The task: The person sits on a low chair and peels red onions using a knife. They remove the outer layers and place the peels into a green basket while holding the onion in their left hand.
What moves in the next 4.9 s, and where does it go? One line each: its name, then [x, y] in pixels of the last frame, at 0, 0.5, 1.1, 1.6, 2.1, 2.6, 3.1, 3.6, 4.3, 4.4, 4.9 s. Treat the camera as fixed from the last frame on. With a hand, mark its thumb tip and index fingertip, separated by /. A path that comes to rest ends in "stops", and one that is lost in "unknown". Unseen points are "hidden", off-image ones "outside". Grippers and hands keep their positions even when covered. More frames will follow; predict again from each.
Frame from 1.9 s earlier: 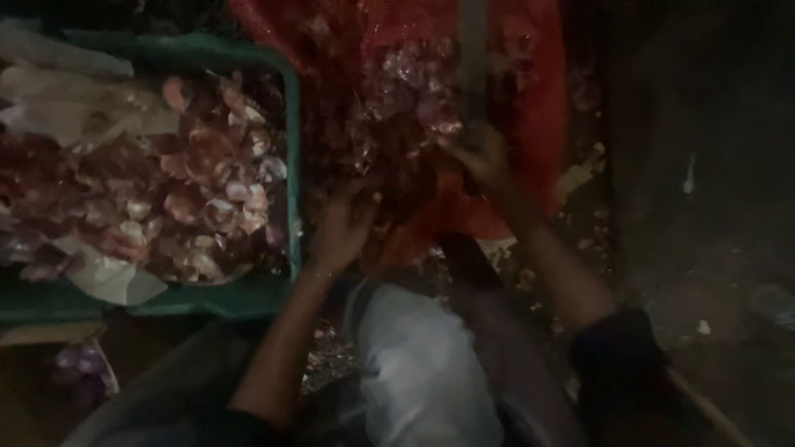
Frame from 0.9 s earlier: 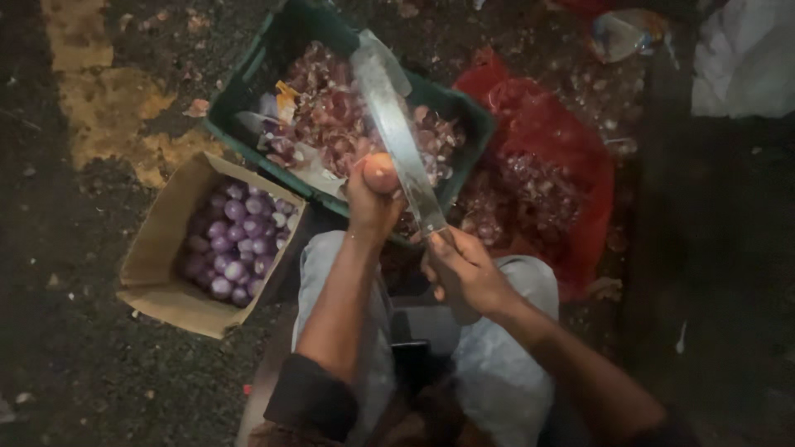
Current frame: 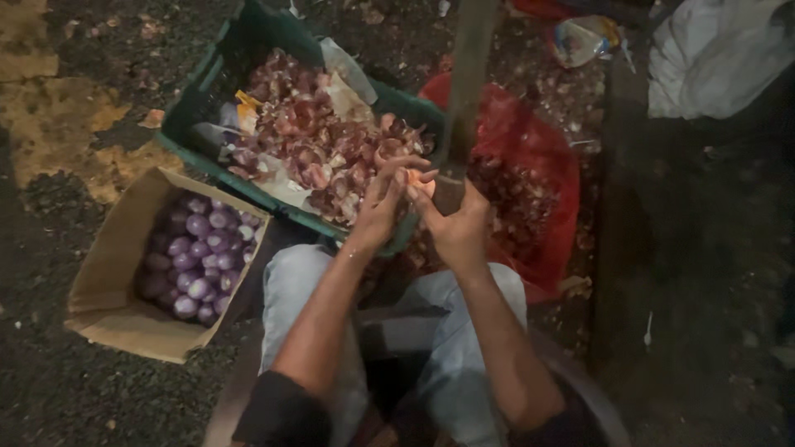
long steel knife: [463, 106] [421, 164] [386, 200] [479, 110] [463, 112] [391, 137] [430, 144] [386, 154] [424, 129] [448, 134] [489, 123]
small red onion: [416, 183] [374, 170] [367, 187] [410, 172] [407, 165] [391, 163] [393, 160] [388, 157] [403, 168] [408, 172] [408, 176]
left hand: [398, 173]/[419, 168] [343, 148]/[380, 155] [357, 161]/[385, 162] [402, 165]/[414, 155] [412, 181]/[398, 147] [401, 182]/[387, 142] [402, 181]/[387, 140] [397, 178]/[383, 139] [409, 191]/[402, 147] [412, 195]/[408, 150] [400, 191]/[409, 153]
right hand: [414, 193]/[424, 182] [433, 224]/[413, 226] [396, 243]/[377, 251] [422, 189]/[429, 181] [437, 180]/[428, 174] [422, 204]/[424, 190] [434, 188]/[436, 174] [415, 199]/[421, 180] [435, 183]/[437, 173] [433, 189]/[436, 177] [448, 183]/[451, 178]

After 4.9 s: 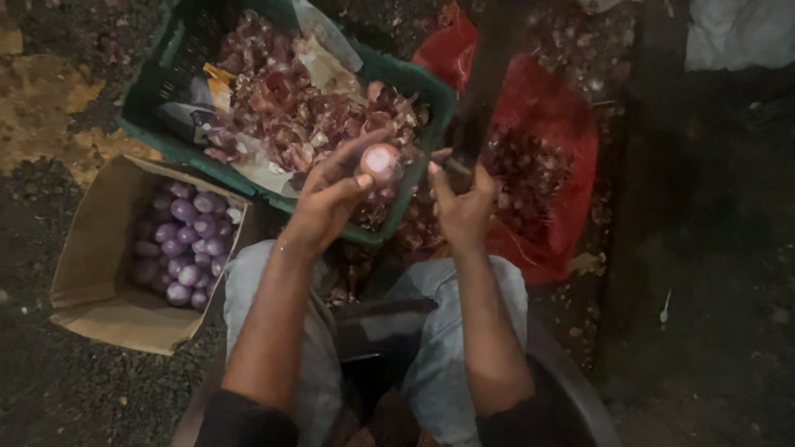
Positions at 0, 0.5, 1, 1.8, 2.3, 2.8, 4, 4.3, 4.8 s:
long steel knife: [478, 93] [356, 146] [352, 143] [406, 111] [381, 114] [372, 145] [461, 81] [473, 80] [418, 91]
small red onion: [380, 163] [363, 149] [353, 144] [373, 170] [383, 172] [375, 165] [388, 176] [384, 171] [377, 162]
left hand: [369, 181]/[383, 134] [372, 175]/[359, 121] [356, 161]/[348, 126] [383, 178]/[369, 163] [389, 183]/[376, 159] [386, 172]/[375, 152] [395, 186]/[396, 150] [392, 185]/[388, 138] [388, 173]/[379, 143]
right hand: [432, 166]/[436, 160] [388, 195]/[396, 178] [378, 195]/[388, 179] [395, 181]/[403, 168] [408, 176]/[417, 163] [390, 181]/[401, 162] [411, 165]/[414, 158] [417, 164]/[422, 156] [394, 176]/[403, 159]

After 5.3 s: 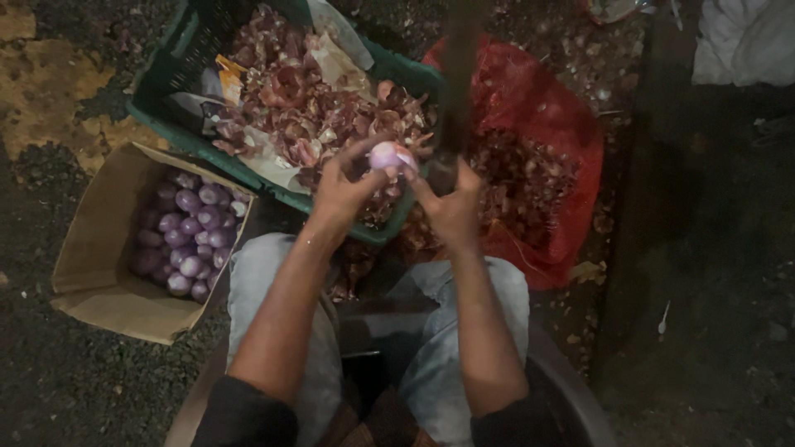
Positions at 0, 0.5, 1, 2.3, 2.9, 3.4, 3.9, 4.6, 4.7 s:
long steel knife: [456, 87] [489, 80] [427, 100] [532, 150] [558, 204] [567, 212] [576, 221] [699, 295] [687, 235]
red mesh onion sack: [513, 159] [513, 159] [513, 159] [513, 159] [513, 159] [555, 128] [548, 169] [629, 240] [605, 222]
left hand: [394, 174]/[390, 135] [390, 175]/[391, 146] [399, 180]/[391, 152] [438, 233]/[439, 212] [455, 233]/[457, 221] [488, 187]/[489, 175] [492, 225]/[487, 221] [522, 257]/[513, 252] [540, 176]/[530, 182]
right hand: [411, 172]/[421, 153] [425, 160]/[437, 147] [412, 172]/[421, 159] [514, 171]/[530, 150] [542, 234]/[559, 226] [557, 157]/[568, 153] [538, 282]/[536, 282] [605, 353]/[592, 352] [626, 279]/[628, 279]

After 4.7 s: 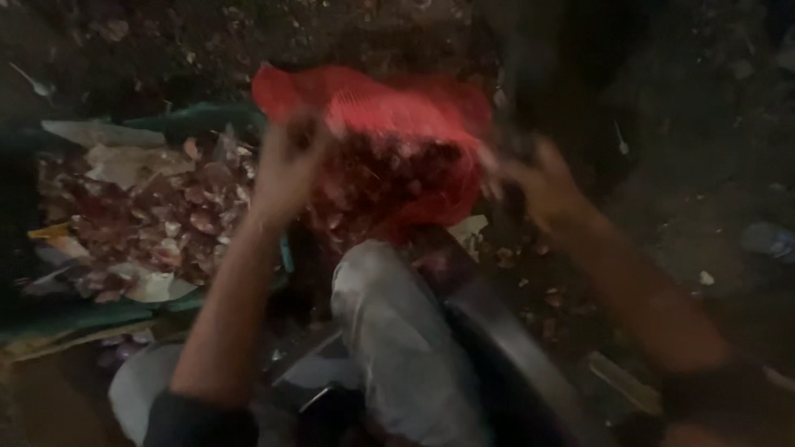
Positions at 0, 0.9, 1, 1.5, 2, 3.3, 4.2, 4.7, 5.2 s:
long steel knife: [515, 75] [435, 101] [430, 93] [186, 121] [157, 211] [185, 273] [136, 240] [192, 152] [200, 254]
larger red onion: hidden [406, 149] [395, 152] [186, 269] [221, 254] [166, 269] [200, 247] [181, 240] [171, 252]
red mesh onion sack: [383, 147] [370, 119] stops
left hand: [332, 131]/[332, 140] [395, 167]/[386, 127] [405, 174]/[386, 125] [148, 279]/[177, 247] [179, 247]/[202, 227] [110, 286]/[151, 246] [155, 251]/[188, 221] [161, 247]/[160, 224] [114, 268]/[164, 223]
right hand: [492, 158]/[501, 153] [420, 151]/[418, 156] [419, 145]/[415, 152] [246, 218]/[256, 218] [203, 306]/[194, 256] [252, 321]/[247, 321] [201, 310]/[213, 304] [236, 284]/[240, 264] [251, 301]/[260, 301]

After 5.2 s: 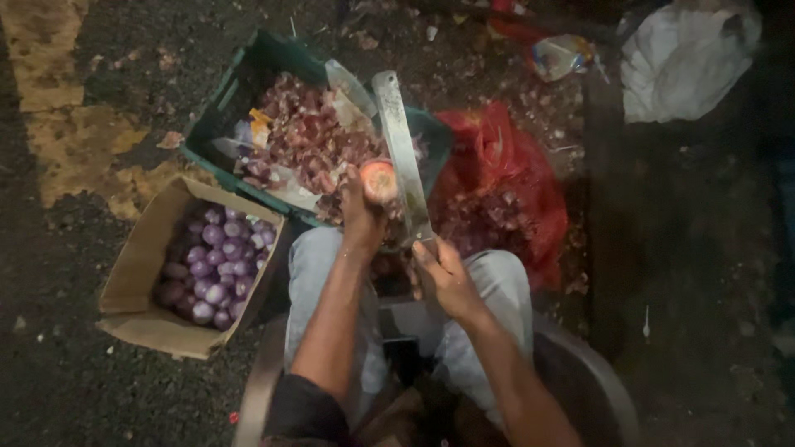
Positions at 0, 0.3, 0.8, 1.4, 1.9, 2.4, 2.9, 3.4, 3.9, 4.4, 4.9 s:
long steel knife: [410, 192] [402, 197] [388, 167] [492, 122] [449, 127] [460, 120] [396, 141] [475, 125] [382, 142] [387, 166] [388, 168]
larger red onion: [378, 181] [370, 194] [391, 203] [413, 192] [382, 165] [393, 167] [384, 166] [404, 178] [385, 170] stops
left hand: [344, 166]/[387, 163] [345, 170]/[378, 173] [373, 175]/[404, 188] [392, 180]/[413, 170] [377, 169]/[365, 157] [392, 178]/[384, 149] [396, 184]/[373, 147] [416, 197]/[400, 157] [397, 186]/[372, 148] [401, 192]/[369, 159] [397, 190]/[369, 159]
right hand: [420, 242]/[413, 249] [413, 247]/[405, 259] [400, 237]/[387, 249] [428, 197]/[442, 183] [413, 201]/[420, 189] [423, 189]/[425, 190] [419, 187]/[425, 174] [429, 187]/[430, 191] [407, 202]/[410, 191] [412, 199]/[414, 182] [412, 200]/[415, 182]

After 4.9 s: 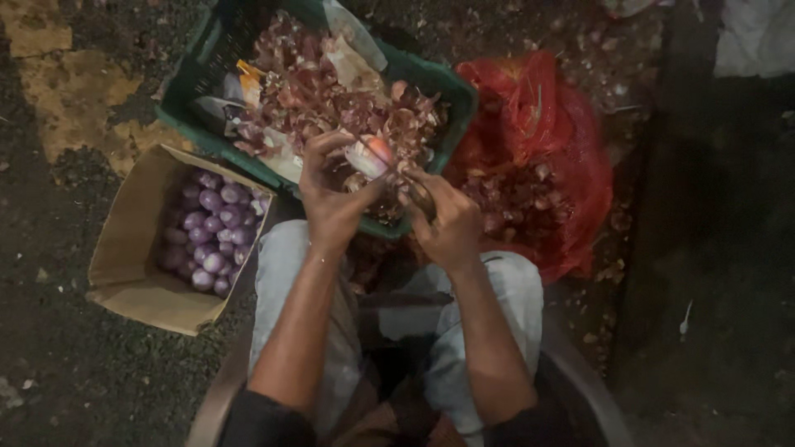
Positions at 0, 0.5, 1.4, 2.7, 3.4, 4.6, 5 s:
long steel knife: [375, 151] [373, 145] [469, 93] [384, 124] [464, 100] [479, 102] [510, 100]
larger red onion: [370, 156] [367, 158] [401, 174] [370, 159] [395, 174] [395, 185] [392, 176]
left hand: [387, 179]/[350, 141] [388, 173]/[348, 141] [406, 199]/[388, 147] [387, 185]/[348, 148] [404, 201]/[372, 159] [411, 205]/[406, 156] [404, 195]/[388, 144]
right hand: [402, 193]/[408, 170] [399, 191]/[408, 170] [434, 167]/[438, 161] [409, 184]/[416, 165] [423, 172]/[427, 172] [420, 180]/[421, 172] [447, 161]/[450, 158]

